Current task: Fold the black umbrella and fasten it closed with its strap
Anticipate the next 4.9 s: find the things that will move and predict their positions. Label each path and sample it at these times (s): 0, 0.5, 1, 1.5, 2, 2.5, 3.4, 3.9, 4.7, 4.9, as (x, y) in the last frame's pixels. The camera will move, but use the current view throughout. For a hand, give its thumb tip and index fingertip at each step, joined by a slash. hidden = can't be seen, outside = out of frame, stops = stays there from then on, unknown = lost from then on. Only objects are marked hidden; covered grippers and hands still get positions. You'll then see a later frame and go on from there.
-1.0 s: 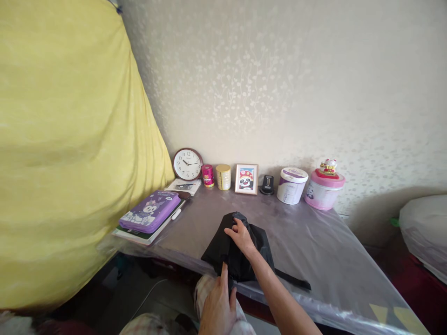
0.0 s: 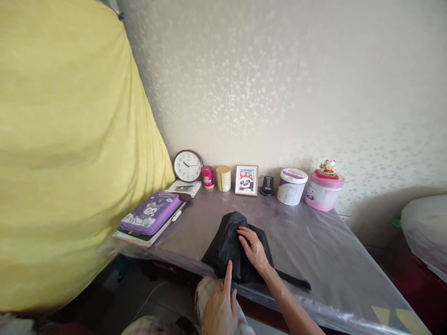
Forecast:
right hand: (241, 237)/(237, 232) (237, 223)/(234, 215) (222, 248)/(215, 249) (225, 229)/(221, 231) (222, 229)/(219, 233) (241, 224)/(238, 221) (254, 237)/(263, 226) (254, 245)/(265, 231) (263, 239)/(263, 236) (262, 241)/(262, 238)

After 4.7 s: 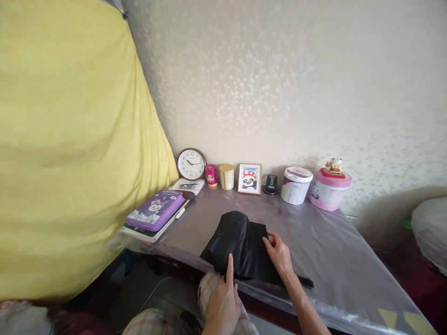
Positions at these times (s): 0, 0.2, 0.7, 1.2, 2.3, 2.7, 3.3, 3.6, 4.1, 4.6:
black folding umbrella: (237, 247) (237, 247) (234, 247) (232, 247) (229, 246) (229, 246) (229, 244) (229, 246) (229, 247) (233, 248)
left hand: (230, 284)/(229, 255) (230, 284)/(229, 255) (230, 284)/(226, 255) (229, 284)/(221, 262) (229, 282)/(222, 256) (228, 283)/(221, 256) (230, 282)/(223, 264) (229, 283)/(220, 258) stops
right hand: (265, 237)/(266, 235) (264, 239)/(265, 236) (244, 220)/(244, 216) (225, 222)/(229, 215) (232, 237)/(226, 233) (232, 217)/(228, 212) (209, 258)/(209, 266) (220, 229)/(217, 232) (231, 220)/(228, 216) (267, 230)/(265, 230)

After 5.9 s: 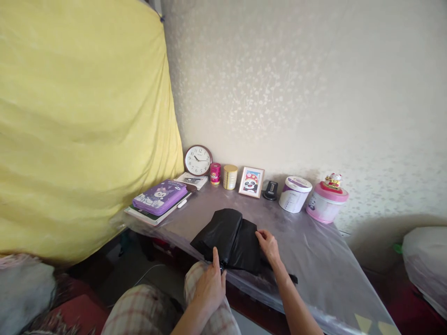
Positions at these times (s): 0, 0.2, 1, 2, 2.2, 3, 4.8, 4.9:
right hand: (256, 232)/(255, 234) (254, 231)/(254, 233) (229, 217)/(230, 214) (227, 231)/(222, 230) (227, 231)/(222, 228) (253, 224)/(251, 230) unknown

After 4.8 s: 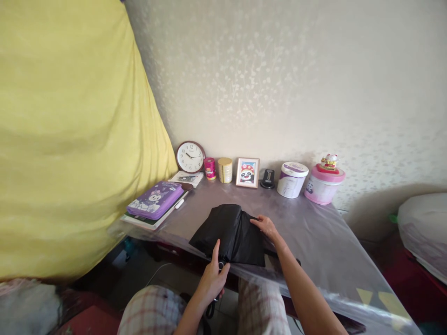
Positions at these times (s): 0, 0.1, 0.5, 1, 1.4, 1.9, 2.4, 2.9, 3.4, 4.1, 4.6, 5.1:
left hand: (227, 262)/(217, 241) (227, 262)/(217, 241) (226, 263)/(216, 242) (225, 262)/(215, 243) (226, 262)/(216, 242) (229, 257)/(215, 241) (233, 268)/(220, 245) (231, 272)/(223, 244) (231, 266)/(223, 242) (230, 264)/(219, 244) stops

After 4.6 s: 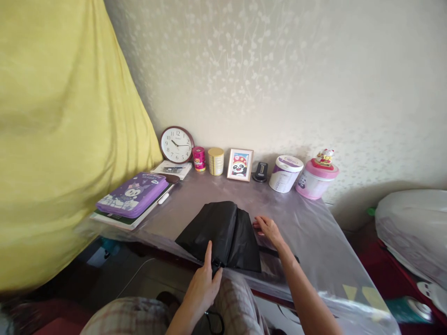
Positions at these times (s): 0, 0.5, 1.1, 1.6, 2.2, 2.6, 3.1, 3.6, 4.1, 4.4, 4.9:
right hand: (257, 218)/(253, 220) (257, 217)/(253, 221) (254, 223)/(253, 223) (241, 236)/(234, 234) (259, 230)/(257, 228) (258, 229)/(256, 228) (254, 228)/(256, 231) (254, 229)/(256, 234) (253, 220)/(252, 225) (252, 216)/(251, 216) (228, 202)/(230, 201)

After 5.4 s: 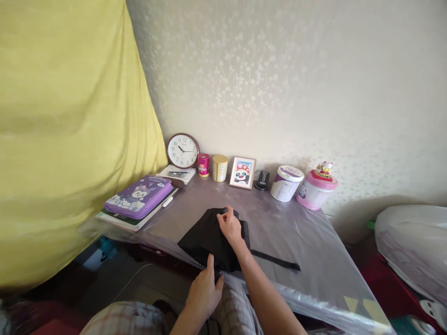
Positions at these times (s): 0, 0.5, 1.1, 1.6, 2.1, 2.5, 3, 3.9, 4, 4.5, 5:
right hand: (221, 216)/(226, 207) (219, 221)/(216, 217) (226, 212)/(222, 211) (239, 214)/(236, 210) (251, 224)/(247, 225) (248, 231)/(249, 226) (244, 247)/(237, 242) (256, 236)/(254, 231) (256, 235)/(255, 232) (252, 232)/(249, 234) (248, 228)/(246, 233)

